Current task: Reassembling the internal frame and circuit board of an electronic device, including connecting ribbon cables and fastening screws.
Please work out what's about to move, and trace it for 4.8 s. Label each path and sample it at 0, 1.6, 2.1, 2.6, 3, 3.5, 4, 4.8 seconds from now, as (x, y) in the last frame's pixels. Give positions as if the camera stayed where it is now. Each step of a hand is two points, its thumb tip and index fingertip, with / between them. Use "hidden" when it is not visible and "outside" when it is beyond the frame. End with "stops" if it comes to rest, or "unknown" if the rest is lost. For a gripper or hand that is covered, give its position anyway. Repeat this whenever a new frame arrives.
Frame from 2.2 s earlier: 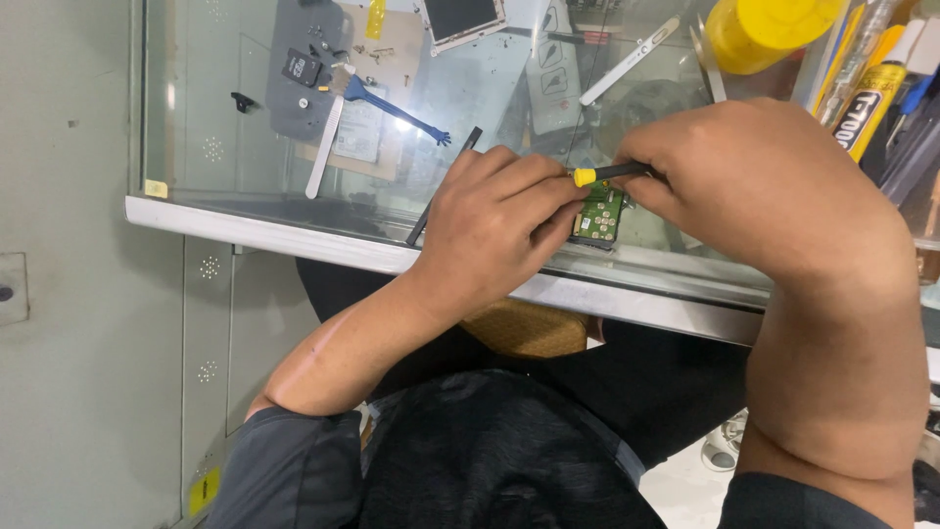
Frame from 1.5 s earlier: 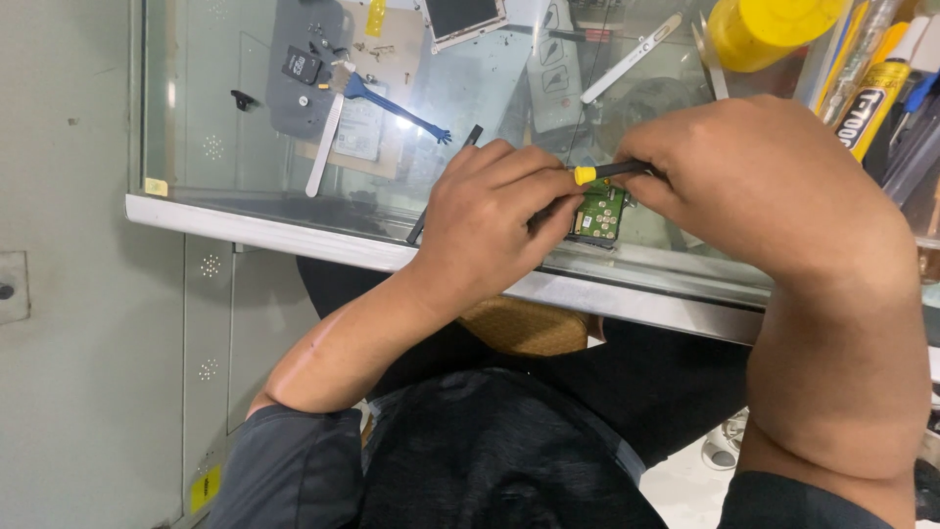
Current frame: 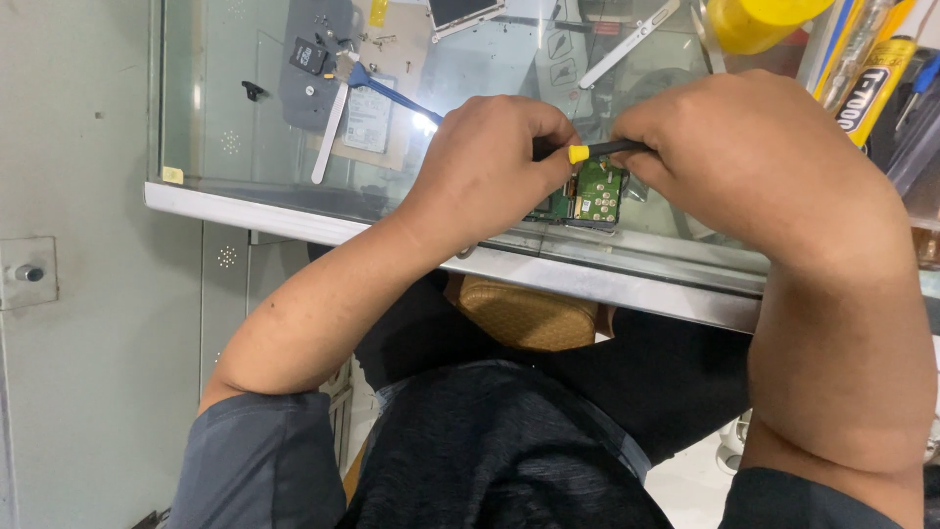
black screwdriver with yellow cap: (617, 147) hidden hidden (745, 59) (647, 125) (644, 135) (630, 149) (635, 165)
curved black tweezers: (543, 147) (741, 307) (742, 307) (659, 245) hidden hidden hidden hidden
left hand: (571, 157)/(570, 167) (728, 303)/(735, 302) (722, 298)/(737, 303) (639, 246)/(648, 238) (567, 167)/(577, 161) (569, 163)/(576, 163) (572, 161)/(577, 161) (561, 160)/(572, 161)

